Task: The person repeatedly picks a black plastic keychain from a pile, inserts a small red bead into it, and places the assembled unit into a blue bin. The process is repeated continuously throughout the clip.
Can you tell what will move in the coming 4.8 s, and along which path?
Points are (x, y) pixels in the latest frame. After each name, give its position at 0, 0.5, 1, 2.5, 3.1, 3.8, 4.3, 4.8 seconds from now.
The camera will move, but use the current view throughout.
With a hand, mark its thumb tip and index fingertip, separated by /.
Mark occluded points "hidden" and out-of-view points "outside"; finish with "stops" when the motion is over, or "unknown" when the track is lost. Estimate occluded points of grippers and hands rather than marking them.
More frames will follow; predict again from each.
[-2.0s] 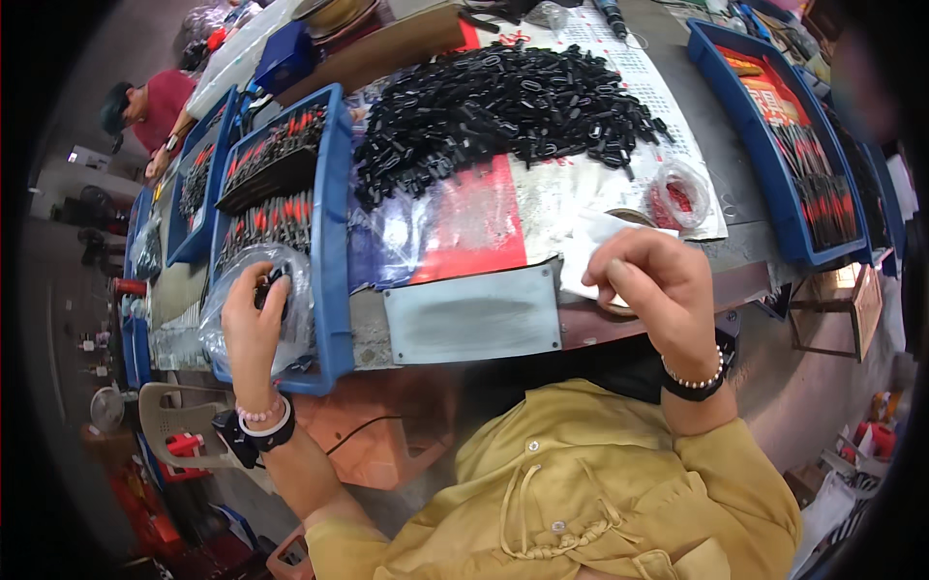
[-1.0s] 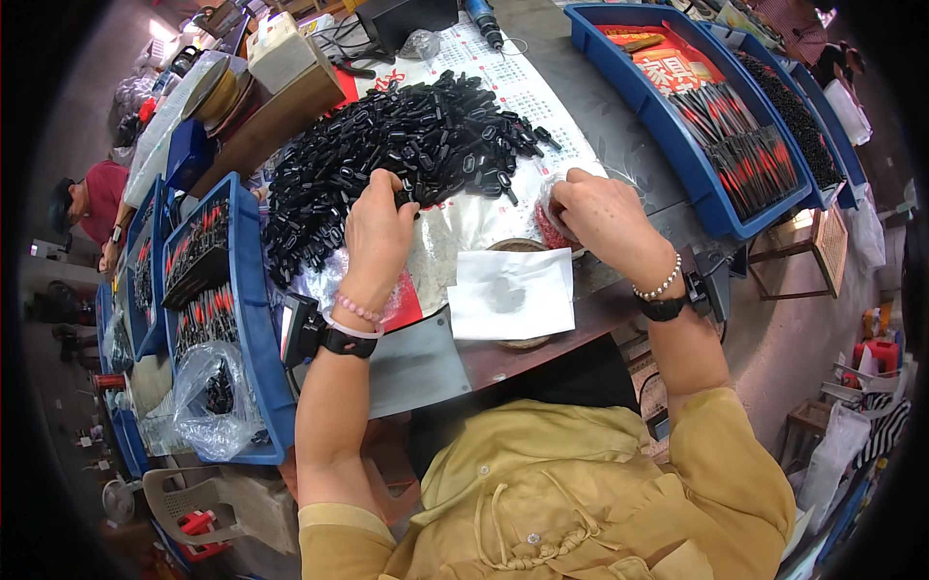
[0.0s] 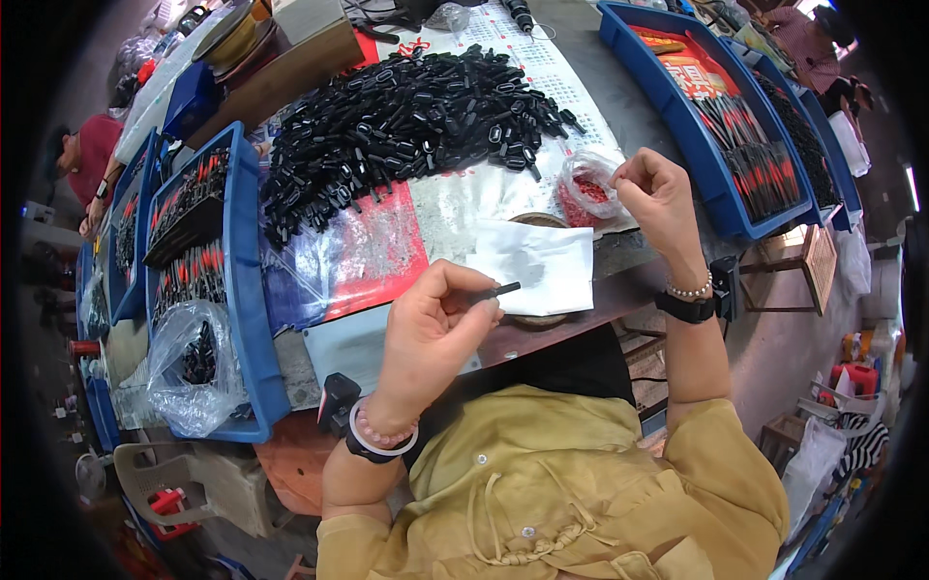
black plastic keychain piece: (493, 293) (507, 277) hidden (514, 358) (518, 358) (509, 357) (445, 307) hidden
left hand: (489, 306)/(485, 285) (506, 290)/(505, 270) (507, 280)/(524, 268) (520, 374)/(502, 333) (525, 379)/(504, 350) (510, 378)/(492, 350) (423, 310)/(458, 296) (448, 160)/(426, 153)
right hand: (623, 184)/(626, 188) (611, 201)/(605, 197) (616, 237)/(611, 231) (531, 352)/(528, 333) (523, 361)/(532, 350) (524, 360)/(521, 354) (580, 300)/(571, 296) (586, 325)/(582, 319)

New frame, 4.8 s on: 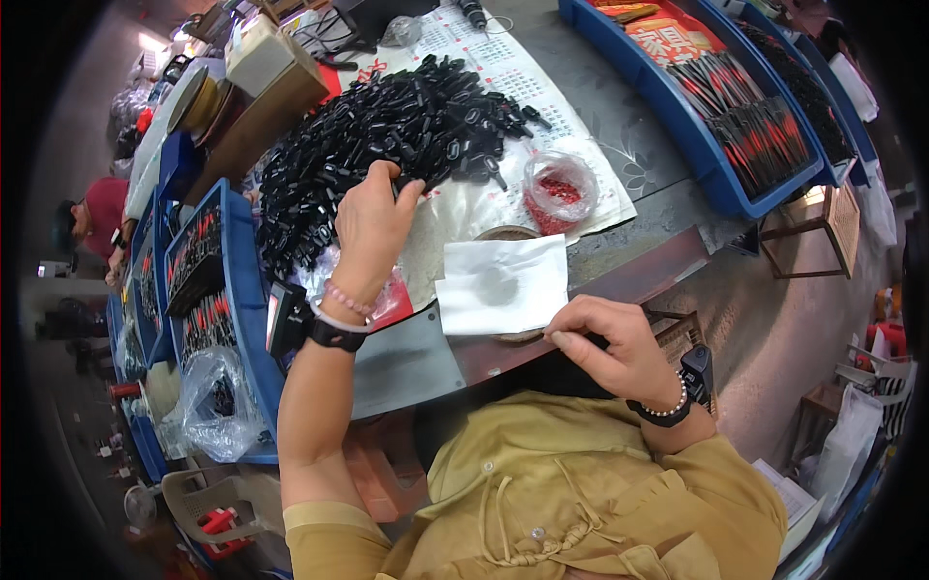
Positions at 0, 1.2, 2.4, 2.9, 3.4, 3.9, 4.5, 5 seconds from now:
black plastic keychain piece: hidden (417, 310) (475, 286) (466, 345) (472, 373) (488, 374) (477, 380) (470, 382)
left hand: (415, 184)/(394, 179) (427, 317)/(442, 302) (473, 298)/(467, 270) (449, 356)/(438, 349) (468, 385)/(446, 383) (491, 391)/(471, 372) (487, 391)/(461, 374) (482, 389)/(461, 369)
right hand: (562, 339)/(558, 333) (569, 186)/(571, 179) (575, 211)/(571, 205) (487, 320)/(479, 320) (492, 366)/(482, 353) (494, 367)/(490, 350) (489, 369)/(480, 352) (483, 372)/(475, 362)

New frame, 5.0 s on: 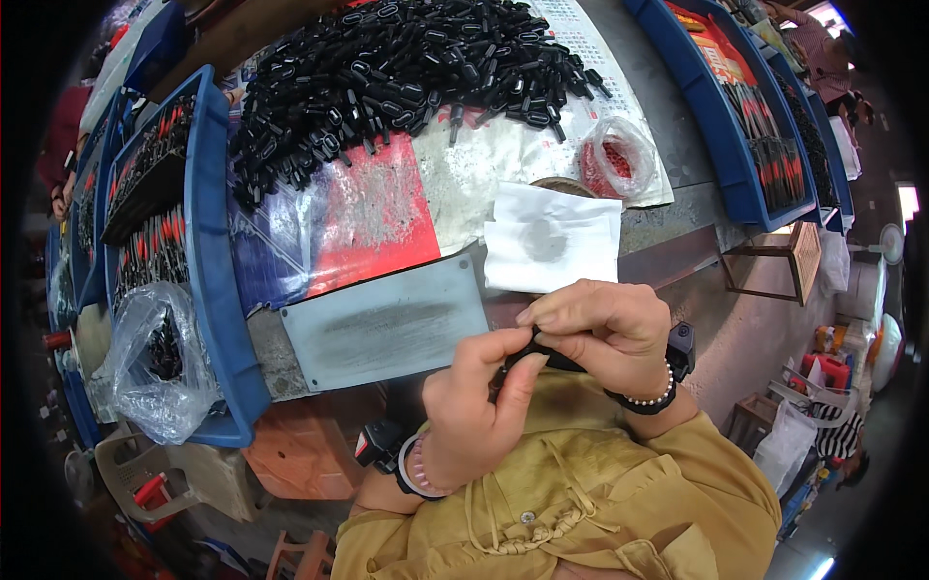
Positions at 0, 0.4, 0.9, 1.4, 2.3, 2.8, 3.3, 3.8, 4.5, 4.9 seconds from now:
black plastic keychain piece: (527, 347) (519, 342) (524, 340) (516, 336) (438, 257) hidden hidden hidden hidden hidden
black plastic keychain piece: hidden hidden hidden hidden hidden hidden (500, 190) (503, 273) (556, 246) (533, 232)
left hand: (535, 357)/(515, 330) (531, 355)/(507, 313) (522, 360)/(499, 336) (507, 357)/(491, 337) (434, 183)/(468, 204) (434, 128)/(451, 111) (502, 212)/(504, 184) (512, 289)/(517, 264) (547, 254)/(554, 232) (523, 252)/(536, 244)
right hand: (545, 336)/(543, 324) (534, 333)/(536, 320) (533, 342)/(535, 327) (533, 347)/(530, 334) (608, 155)/(607, 156) (606, 156)/(607, 160) (605, 155)/(607, 154) (627, 143)/(628, 141) (655, 173)/(645, 170) (661, 211)/(652, 206)

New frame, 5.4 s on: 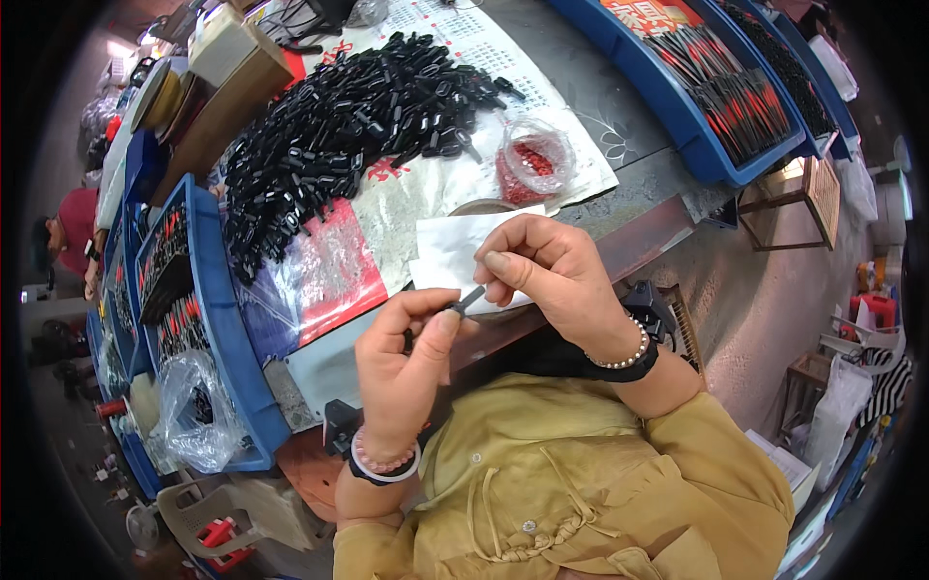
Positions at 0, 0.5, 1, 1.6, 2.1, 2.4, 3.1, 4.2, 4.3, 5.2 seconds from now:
black plastic keychain piece: (463, 303) (444, 333) (472, 363) (469, 364) (461, 357) (450, 353) (446, 354) (447, 369) (440, 369) hidden
small red bead: hidden hidden hidden (475, 348) (463, 339) (450, 331) (446, 335) hidden hidden hidden
left hand: (448, 316)/(449, 297) (433, 345)/(436, 331) (482, 382)/(460, 338) (470, 382)/(445, 345) (460, 373)/(444, 342) (446, 371)/(432, 338) (441, 373)/(428, 333) (412, 342)/(445, 338) (400, 337)/(437, 344) (399, 192)/(396, 181)
right hand: (492, 258)/(486, 261) (474, 321)/(462, 312) (488, 357)/(482, 342) (479, 361)/(482, 338) (471, 357)/(467, 335) (467, 344)/(462, 324) (465, 350)/(449, 331) (473, 356)/(458, 349) (477, 351)/(462, 343) (533, 333)/(527, 328)

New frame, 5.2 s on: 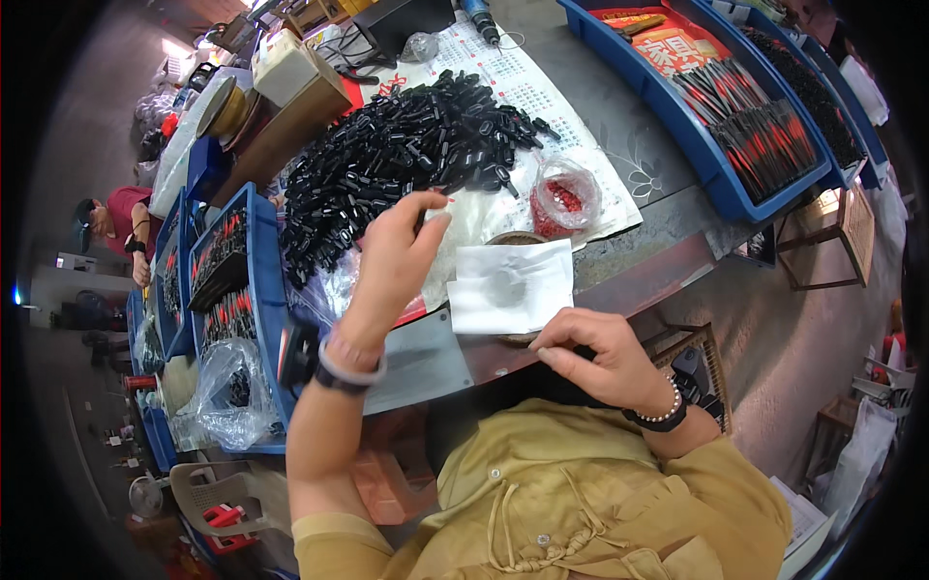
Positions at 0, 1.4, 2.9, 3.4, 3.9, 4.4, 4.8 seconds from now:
black plastic keychain piece: (421, 217) (445, 347) (455, 354) (452, 356) (443, 359) (433, 363) (426, 365)
left hand: (443, 220)/(441, 209) (412, 320)/(450, 333) (473, 347)/(480, 326) (473, 353)/(477, 332) (438, 349)/(435, 321) (427, 367)/(451, 362) (419, 372)/(430, 349)
right hand: (550, 354)/(546, 349) (577, 207)/(570, 197) (580, 152)/(580, 157) (568, 206)/(565, 206) (446, 406)/(441, 397) (452, 422)/(455, 411) (521, 351)/(513, 346)

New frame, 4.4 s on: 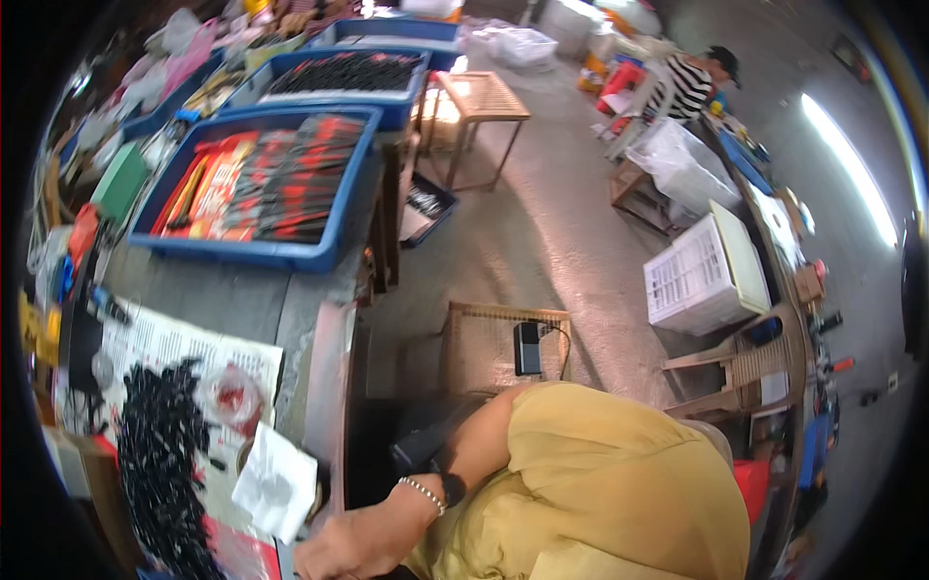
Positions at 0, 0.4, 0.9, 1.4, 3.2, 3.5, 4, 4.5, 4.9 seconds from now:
black plastic keychain piece: (307, 572) (306, 577) (291, 550) (280, 531) (342, 548) (345, 550) (330, 546) (333, 552) (333, 563)
left hand: (305, 578)/(309, 562) outside/(297, 566) (299, 559)/(291, 538) (291, 540)/(271, 532) (352, 549)/(325, 544) (364, 547)/(333, 543) (346, 556)/(324, 551) (345, 558)/(330, 556) (322, 573)/(320, 545)
right hand: outside (316, 517)/(310, 519) (321, 495)/(318, 495) (324, 496)/(319, 494) (337, 531)/(325, 532) (347, 540)/(328, 544) (338, 542)/(319, 541) (340, 548)/(326, 551) (339, 556)/(322, 559)

